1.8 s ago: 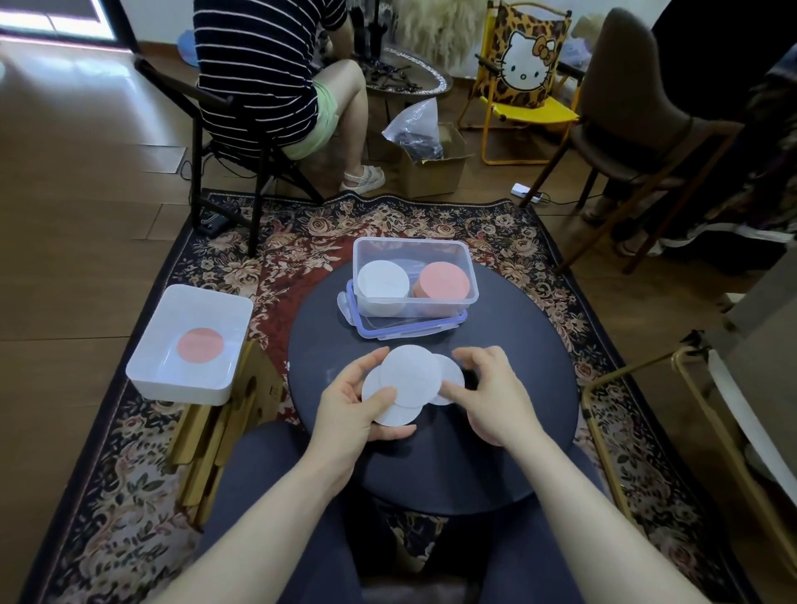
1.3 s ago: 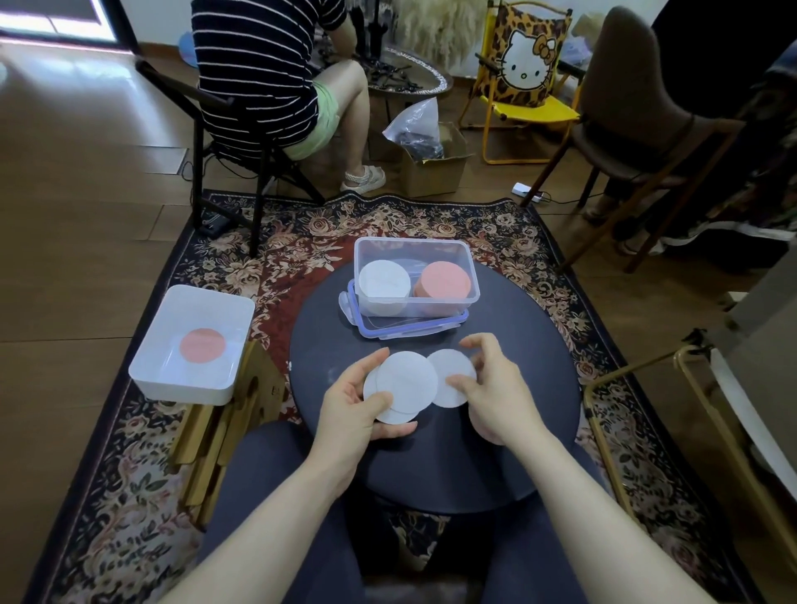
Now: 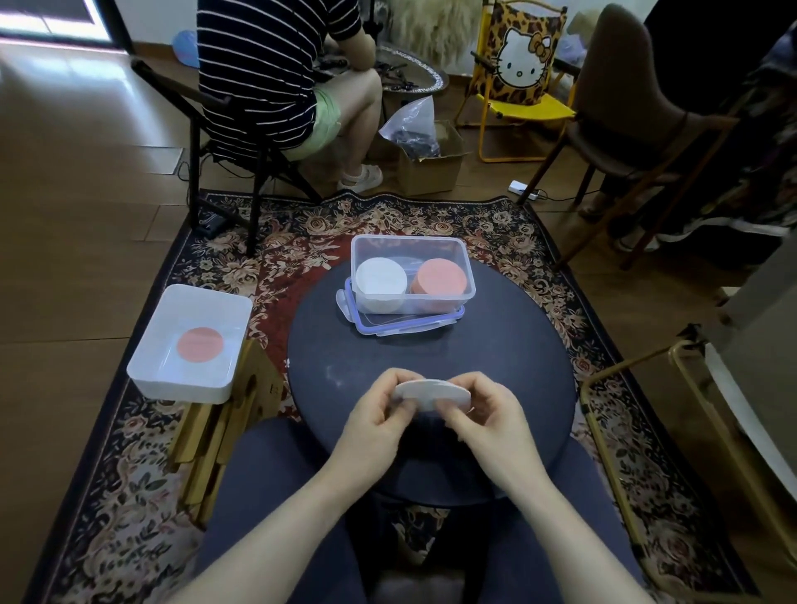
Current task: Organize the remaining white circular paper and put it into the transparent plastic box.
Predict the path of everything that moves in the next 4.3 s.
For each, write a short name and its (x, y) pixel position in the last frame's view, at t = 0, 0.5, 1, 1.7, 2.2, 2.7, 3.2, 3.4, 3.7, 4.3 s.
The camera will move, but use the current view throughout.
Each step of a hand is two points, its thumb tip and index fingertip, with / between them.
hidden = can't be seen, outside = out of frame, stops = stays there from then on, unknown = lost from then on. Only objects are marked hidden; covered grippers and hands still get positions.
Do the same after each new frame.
white circular paper: (431, 394) (429, 397) (425, 363) (393, 272) hidden hidden hidden hidden hidden hidden
white circular paper: (431, 394) (429, 397) (425, 363) (393, 272) hidden hidden hidden hidden hidden hidden
white circular paper: (431, 394) (430, 397) (424, 360) (391, 269) hidden hidden hidden hidden hidden hidden
pink circular paper: (488, 406) (488, 406) (488, 406) (488, 406) (488, 406) (496, 405) (506, 387) (507, 391) (477, 362) (440, 272)
pink circular paper: hidden hidden hidden hidden hidden hidden (477, 430) (483, 432) (464, 371) hidden
left hand: (413, 399)/(428, 392) (414, 401)/(433, 391) (417, 370)/(424, 349) (376, 339)/(354, 286) (375, 344)/(356, 287) (455, 430)/(443, 387) (467, 438)/(458, 404) (463, 418)/(458, 413) (451, 359)/(449, 351) (391, 289)/(381, 256)
right hand: (438, 404)/(442, 400) (436, 402)/(436, 400) (442, 371)/(439, 361) (413, 269)/(414, 262) (467, 300)/(464, 288) (479, 434)/(513, 394) (505, 401)/(516, 389) (514, 398)/(514, 403) (484, 368)/(485, 361) (448, 272)/(451, 245)

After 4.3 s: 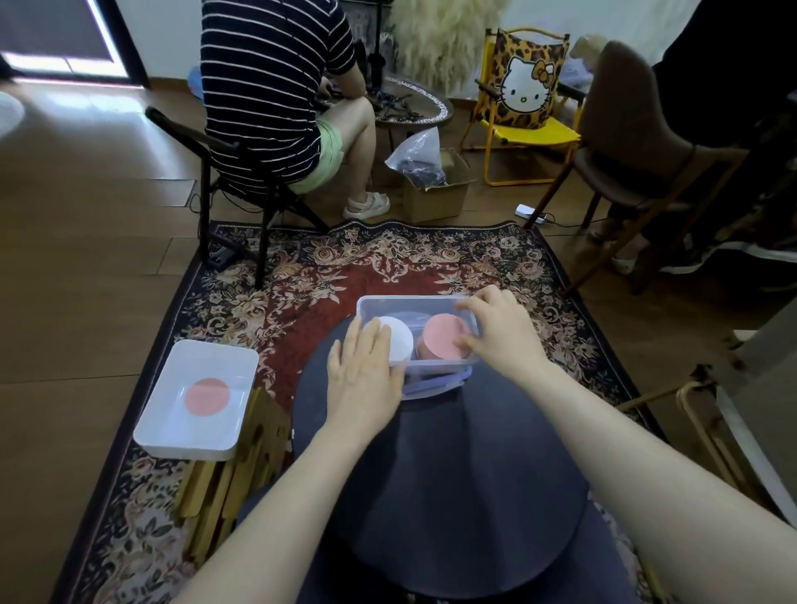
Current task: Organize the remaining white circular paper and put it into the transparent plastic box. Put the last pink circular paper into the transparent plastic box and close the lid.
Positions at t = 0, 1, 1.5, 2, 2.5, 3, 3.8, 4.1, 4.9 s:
pink circular paper: (446, 338) (477, 451) stops
pink circular paper: (207, 396) (207, 396) (207, 396) (207, 396) (207, 396) (207, 396) (207, 396) (278, 394) (271, 484)
transparent plastic box: (417, 335) (424, 361) (436, 445) (443, 447) stops
white plastic tub: (198, 399) (198, 399) (198, 399) (198, 399) (199, 398) (206, 402) (180, 413) (226, 449) (236, 481)
left hand: (396, 356)/(386, 320) (383, 375)/(371, 351) (377, 470)/(391, 438) (230, 445)/(227, 402) (158, 429)/(162, 403) (148, 447)/(162, 398) (121, 422)/(112, 349) (168, 454)/(159, 367) (188, 483)/(189, 388)
right hand: (455, 333)/(457, 304) (487, 370)/(471, 334) (505, 453)/(478, 419) (306, 447)/(293, 403) (227, 434)/(230, 402) (240, 449)/(237, 405) (242, 447)/(217, 387) (228, 424)/(215, 368) (234, 509)/(228, 498)

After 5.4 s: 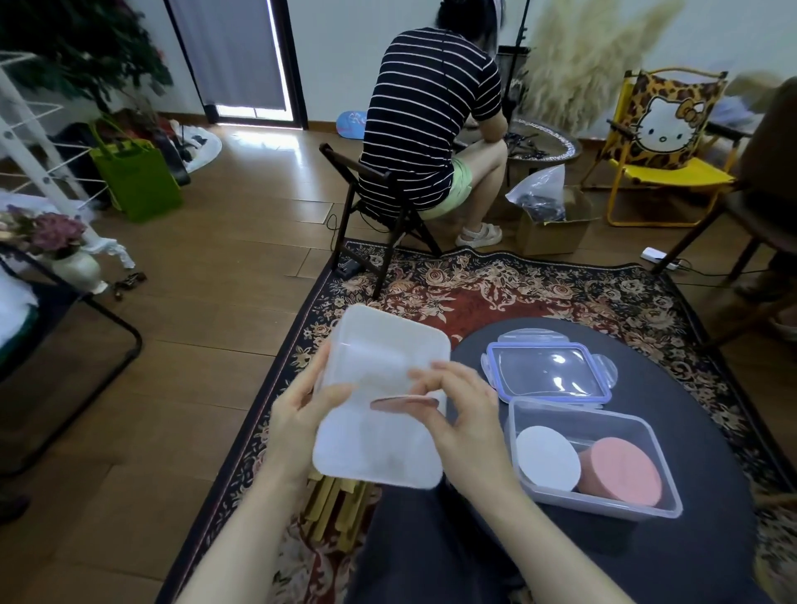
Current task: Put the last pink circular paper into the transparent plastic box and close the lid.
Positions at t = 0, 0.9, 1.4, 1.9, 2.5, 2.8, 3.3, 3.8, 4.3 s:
pink circular paper: (405, 403) (365, 420) (377, 409) (388, 404) (567, 423) (628, 468) (609, 413) stops
white circular paper: hidden hidden hidden (359, 400) (528, 413) (559, 455) (552, 399) stops
white plastic tub: (382, 396) (342, 383) stops
left hand: (355, 396)/(340, 338) (299, 378)/(312, 351) (316, 383)/(309, 359) (345, 367)/(360, 363) (507, 397)/(526, 379) (551, 425)/(554, 419) (550, 456)/(549, 428) (576, 468)/(538, 419) (574, 414)/(553, 364)
right hand: (405, 400)/(409, 404) (364, 404)/(366, 422) (378, 393)/(372, 401) (394, 388)/(386, 405) (597, 425)/(599, 422) (655, 450)/(647, 436) (623, 464)/(613, 430) (614, 455)/(605, 415) (613, 401)/(610, 374)

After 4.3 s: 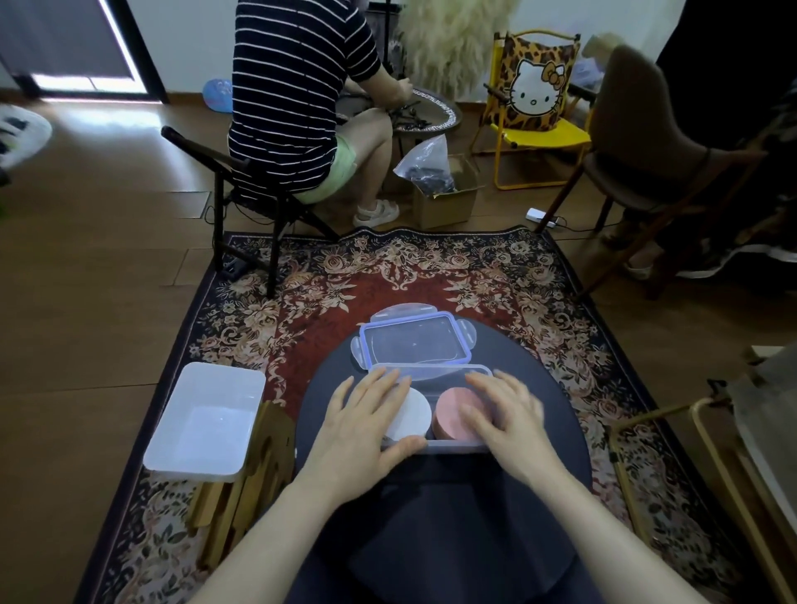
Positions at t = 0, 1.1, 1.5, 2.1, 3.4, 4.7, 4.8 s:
transparent plastic box: (432, 408) (432, 408) (432, 408) (437, 413) (437, 414) (419, 444) (424, 436)
clear lid with blue rim: (413, 341) (436, 380) (440, 406) (437, 408) (438, 407) (419, 441) (424, 432)
left hand: (421, 432)/(408, 375) (371, 354)/(366, 333) (384, 402)/(370, 363) (377, 400)/(367, 380) (376, 393)/(363, 385) (412, 469)/(386, 436) (413, 454)/(402, 428)
right hand: (465, 402)/(463, 374) (509, 382)/(497, 369) (504, 392)/(504, 377) (495, 399)/(499, 386) (495, 394)/(499, 386) (454, 448)/(457, 417) (455, 444)/(453, 421)

